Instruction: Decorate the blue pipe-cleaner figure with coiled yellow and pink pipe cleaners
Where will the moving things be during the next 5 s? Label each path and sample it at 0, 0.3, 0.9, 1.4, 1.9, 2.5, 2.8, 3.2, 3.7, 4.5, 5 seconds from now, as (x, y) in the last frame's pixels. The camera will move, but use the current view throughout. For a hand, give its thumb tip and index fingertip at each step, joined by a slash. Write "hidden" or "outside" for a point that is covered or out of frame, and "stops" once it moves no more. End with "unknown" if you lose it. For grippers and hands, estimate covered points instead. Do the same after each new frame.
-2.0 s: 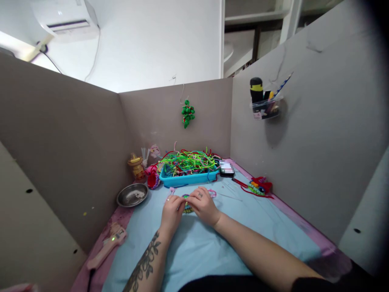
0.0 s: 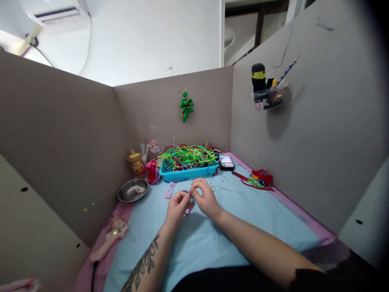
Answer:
pink pipe cleaner: (190, 209) (189, 205) (189, 206) (189, 199) (190, 202) (191, 209) (196, 207) (200, 208) (197, 207) (206, 214) (207, 215)
left hand: (190, 194)/(188, 200) (186, 193)/(186, 201) (187, 196)/(184, 204) (187, 193)/(186, 201) (187, 194)/(186, 193) (184, 196)/(185, 198) (183, 196)/(184, 196) (185, 196)/(185, 191) (183, 194)/(182, 190) (187, 197)/(184, 197) (188, 199)/(188, 201)
right hand: (193, 188)/(193, 191) (188, 192)/(187, 191) (190, 194)/(187, 194) (188, 195)/(186, 191) (189, 192)/(191, 195) (186, 200)/(186, 202) (185, 200)/(188, 202) (186, 197)/(189, 200) (187, 194)/(189, 194) (187, 196)/(188, 198) (189, 195)/(191, 199)

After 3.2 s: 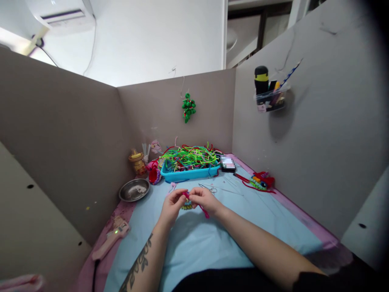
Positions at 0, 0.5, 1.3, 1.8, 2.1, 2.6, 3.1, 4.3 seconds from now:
pink pipe cleaner: (202, 208) (198, 207) (207, 215) (209, 216) (200, 216) (196, 219) (196, 223) (194, 225)
left hand: (186, 196)/(187, 191) (184, 194)/(184, 191) (189, 198)/(186, 198) (190, 199)/(190, 202) (188, 196)/(188, 200) (188, 196)/(188, 199) (191, 199)/(191, 204) (191, 196)/(191, 204)

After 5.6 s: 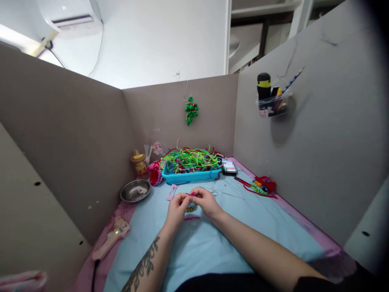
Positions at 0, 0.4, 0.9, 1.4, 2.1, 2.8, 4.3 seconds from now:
pink pipe cleaner: (191, 217) (193, 197) (195, 206) (193, 203) (190, 199) (190, 194) (192, 197)
left hand: (191, 197)/(190, 201) (192, 202)/(191, 201) (193, 206)/(195, 206) (189, 201)/(192, 203) (189, 197)/(189, 201) (188, 195)/(188, 199) (191, 198)/(190, 203)
right hand: (189, 198)/(192, 197) (195, 197)/(195, 200) (198, 207)/(196, 206) (196, 204)/(195, 205) (194, 197)/(194, 201) (192, 193)/(191, 194) (195, 193)/(196, 197)

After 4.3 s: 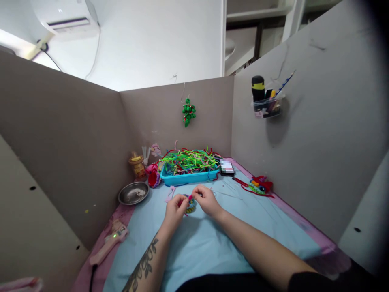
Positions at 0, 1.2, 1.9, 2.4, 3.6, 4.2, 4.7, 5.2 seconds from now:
left hand: (189, 199)/(188, 204) (190, 202)/(190, 202) (189, 205)/(192, 206) (185, 197)/(185, 200) (191, 204)/(190, 206) (186, 197)/(186, 200) (191, 201)/(189, 199) (189, 209)/(192, 209)
right hand: (193, 194)/(194, 198) (194, 193)/(194, 197) (195, 203)/(191, 203) (190, 197)/(189, 197) (195, 199)/(198, 203) (187, 198)/(187, 198) (192, 196)/(193, 199) (195, 205)/(194, 205)

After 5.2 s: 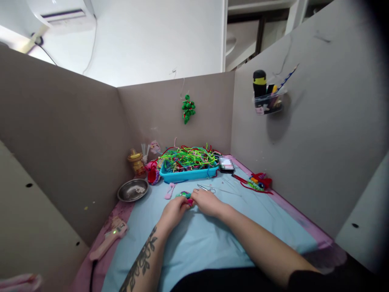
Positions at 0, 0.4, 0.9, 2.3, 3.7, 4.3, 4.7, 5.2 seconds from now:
pink pipe cleaner: (190, 202) (190, 203) (186, 196) (191, 190) (187, 197) stops
left hand: (188, 206)/(191, 205) (189, 206)/(190, 204) (184, 196)/(183, 197) (175, 190)/(170, 183) (190, 199)/(188, 203) (188, 199)/(185, 195) (186, 197)/(188, 194) (184, 197)/(187, 193)
right hand: (194, 202)/(193, 202) (196, 203)/(192, 202) (192, 197)/(187, 191) (193, 188)/(195, 192) (190, 194)/(192, 198) (189, 195)/(191, 200) (188, 194)/(192, 198) (190, 193)/(193, 197)

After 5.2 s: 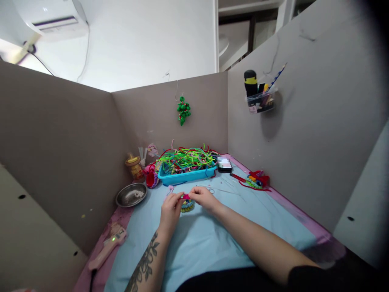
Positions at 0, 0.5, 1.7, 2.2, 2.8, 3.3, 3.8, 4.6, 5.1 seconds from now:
pink pipe cleaner: (186, 197) (187, 196) (189, 201) (191, 204) (187, 192) (190, 192) (189, 198) (184, 196) (184, 196)
left hand: (183, 199)/(185, 195) (183, 201)/(183, 199) (186, 203)/(188, 205) (190, 205)/(190, 208) (185, 196)/(186, 199) (188, 200)/(189, 203) (185, 204)/(187, 201) (183, 198)/(181, 199) (186, 198)/(183, 199)
right hand: (188, 195)/(192, 199) (189, 194)/(193, 198) (192, 199)/(194, 201) (194, 201)/(195, 204) (185, 195)/(187, 198) (188, 193)/(190, 197) (190, 201)/(190, 202) (187, 198)/(186, 196) (187, 195)/(190, 198)

